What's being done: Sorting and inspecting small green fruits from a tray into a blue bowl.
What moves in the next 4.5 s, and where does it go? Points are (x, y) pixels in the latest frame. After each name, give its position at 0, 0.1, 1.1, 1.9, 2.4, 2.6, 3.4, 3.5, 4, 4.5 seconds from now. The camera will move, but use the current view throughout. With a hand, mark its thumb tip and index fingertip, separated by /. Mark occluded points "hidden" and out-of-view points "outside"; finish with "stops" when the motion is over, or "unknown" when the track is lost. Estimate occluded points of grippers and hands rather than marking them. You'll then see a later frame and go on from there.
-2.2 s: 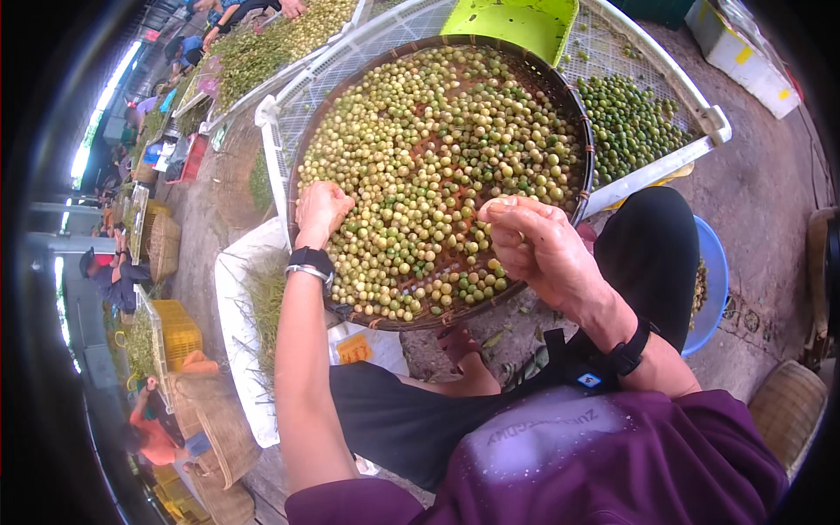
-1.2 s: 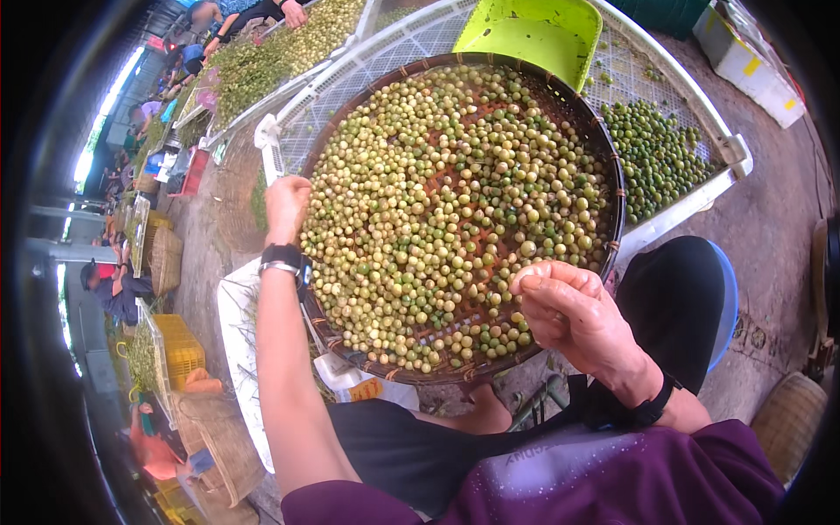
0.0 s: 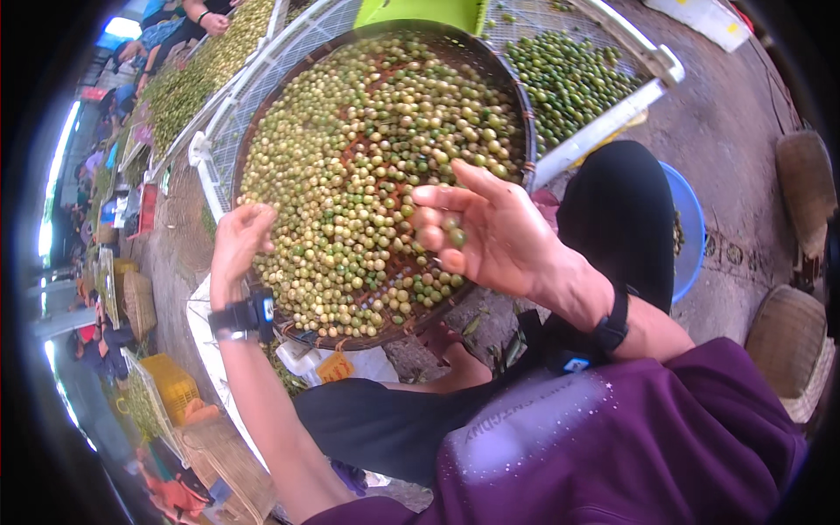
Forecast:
left hand: (272, 212)/(272, 217) (277, 224)/(279, 221) (225, 350)/(195, 318) (458, 274)/(481, 221) (344, 347)/(353, 316) (358, 292)/(335, 246) (392, 239)/(370, 192) (368, 282)/(346, 239) (331, 231)/(301, 196) (302, 204)/(302, 195)
right hand: (458, 166)/(415, 201) (444, 168)/(403, 206) (436, 166)/(422, 185) (523, 122)/(541, 147) (465, 302)/(487, 296) (459, 295)/(475, 297) (454, 294)/(449, 293) (463, 292)/(458, 290) (458, 303)/(457, 303) (452, 284)/(452, 288)

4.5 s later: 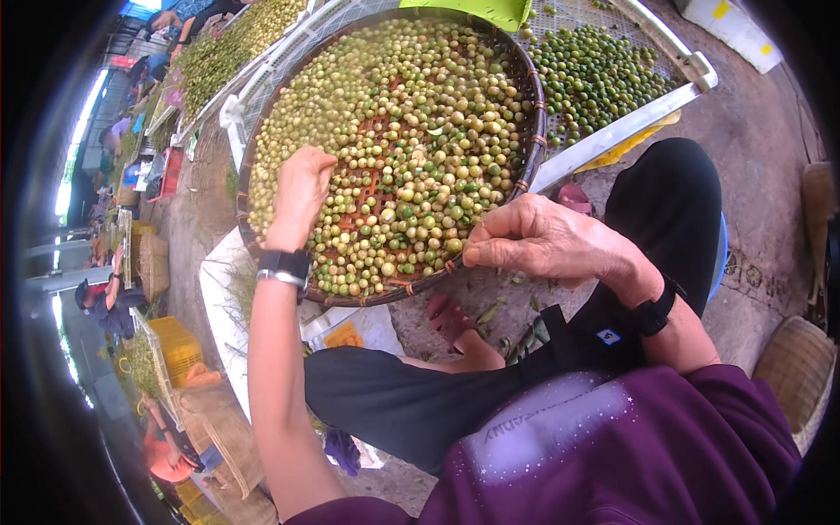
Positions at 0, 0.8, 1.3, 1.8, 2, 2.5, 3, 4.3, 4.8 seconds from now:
small handful of green fruits: hidden hidden (477, 218) (534, 126) (583, 96) hidden hidden hidden hidden
left hand: (330, 170)/(331, 162) (287, 188)/(287, 183) (356, 188)/(351, 182) (288, 203)/(289, 193) (285, 213)/(285, 203) (298, 219)/(297, 213) (267, 203)/(267, 193) (299, 206)/(303, 208) (328, 218)/(326, 217)
right hand: (479, 255)/(477, 262) (477, 230)/(478, 245) (485, 146)/(435, 191) (516, 94)/(504, 98) (591, 62)/(573, 66) (593, 54)/(583, 44) (576, 67)/(555, 59) (480, 185)/(475, 174) (468, 212)/(460, 202)

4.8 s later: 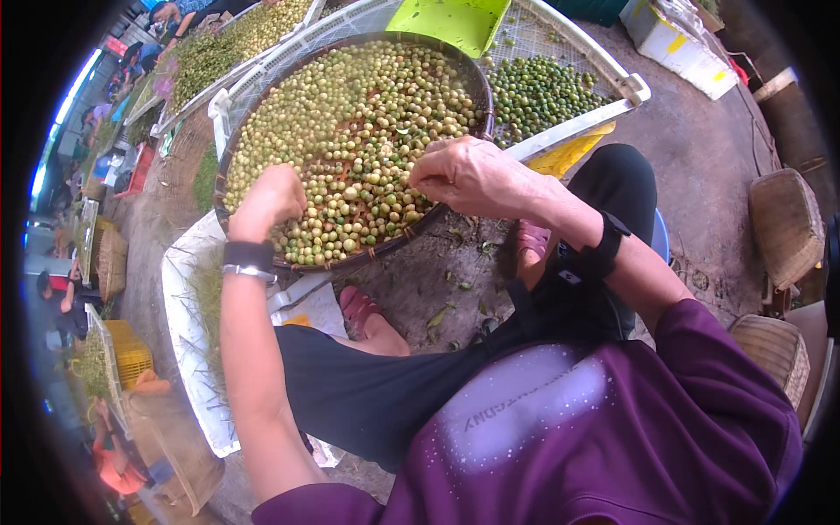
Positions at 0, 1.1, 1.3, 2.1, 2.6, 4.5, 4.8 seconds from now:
left hand: (301, 202)/(298, 202) (350, 195)/(352, 185) (352, 195)/(351, 187) (355, 188)/(340, 174) (317, 221)/(323, 209) (277, 239)/(284, 222) (355, 193)/(355, 175)
right hand: (428, 188)/(421, 182) (357, 181)/(354, 190) (362, 184)/(360, 193) (352, 173)/(354, 189) (359, 184)/(355, 189) (357, 184)/(349, 199) (360, 174)/(352, 190)

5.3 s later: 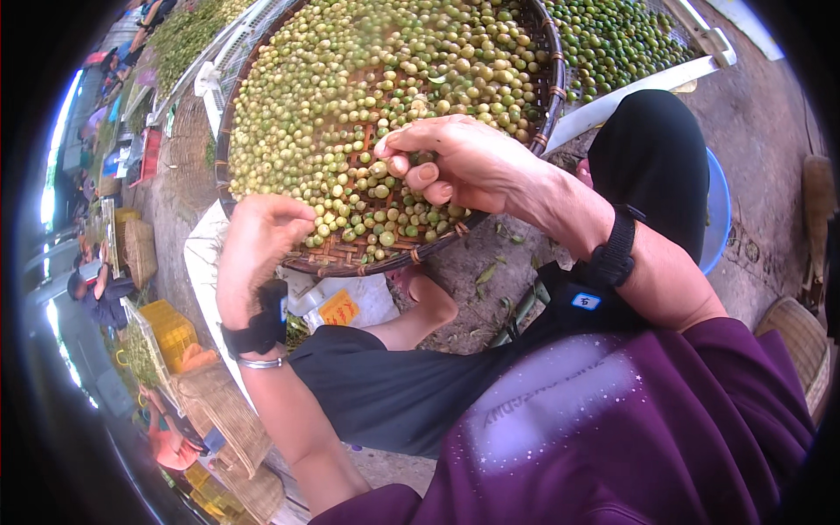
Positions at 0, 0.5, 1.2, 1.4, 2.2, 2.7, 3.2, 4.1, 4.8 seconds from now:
small handful of green fruits: (420, 159) (421, 160) (427, 153) (453, 110) hidden hidden hidden (468, 124) hidden
left hand: (307, 229)/(309, 220) (340, 236)/(350, 221) (358, 177)/(357, 169) (344, 202)/(342, 194) (394, 193)/(410, 178) (399, 200)/(410, 176) (403, 191)/(401, 178) (406, 152)/(412, 138) (423, 71)/(420, 67)
right hand: (393, 145)/(383, 157) (393, 147)/(382, 159) (394, 129)/(388, 149) (420, 85)/(411, 100) (515, 18)/(498, 26) (552, 23)/(535, 29) (544, 32)/(522, 36) (443, 80)/(427, 111) (438, 62)/(424, 73)

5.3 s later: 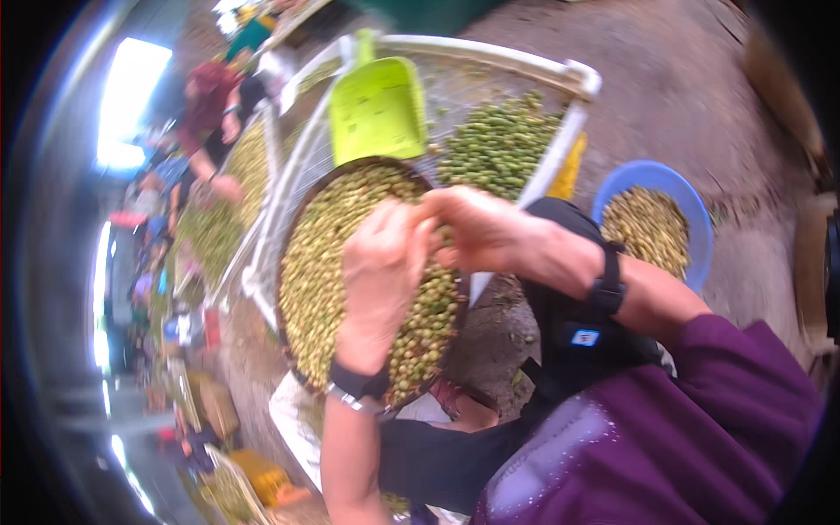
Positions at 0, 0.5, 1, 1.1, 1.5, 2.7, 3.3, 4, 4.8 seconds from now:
left hand: (421, 227)/(418, 221) (378, 227)/(372, 221) (324, 356)/(327, 349) (338, 367)/(340, 360) (364, 401)/(363, 386) (420, 151)/(424, 150) (415, 152)/(427, 141) (433, 130)/(426, 121) (385, 343)/(383, 345)
right hand: (411, 214)/(418, 216) (505, 106)/(497, 100) (443, 177)/(434, 157) (443, 177)/(433, 156) (443, 180)/(439, 161) (515, 111)/(509, 110) (510, 113)/(507, 110) (557, 77)/(540, 76) (405, 277)/(401, 287)

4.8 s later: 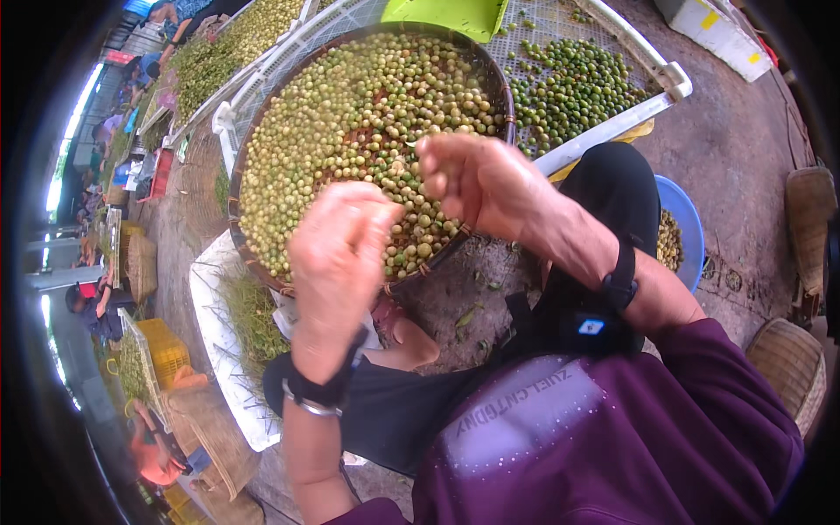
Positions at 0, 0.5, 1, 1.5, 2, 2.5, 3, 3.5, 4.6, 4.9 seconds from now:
small pale curved leaf: (411, 143) (411, 143) (411, 143) (411, 144) (420, 187) (434, 250) hidden hidden hidden hidden
left hand: (383, 207)/(380, 209) (402, 234)/(417, 194) (369, 195)/(371, 182) (397, 154)/(396, 145) (353, 160)/(350, 159) (422, 262)/(420, 262) (363, 170)/(360, 169) (364, 129)/(374, 128) (479, 319)/(493, 317) (433, 293)/(439, 283)
right hand: (441, 141)/(430, 150) (479, 92)/(467, 96) (477, 88)/(465, 96) (524, 78)/(525, 94) (505, 87)/(505, 103) (494, 208)/(463, 208) (519, 73)/(494, 100) (522, 76)/(497, 101) (544, 73)/(531, 70) (542, 66)/(515, 65)

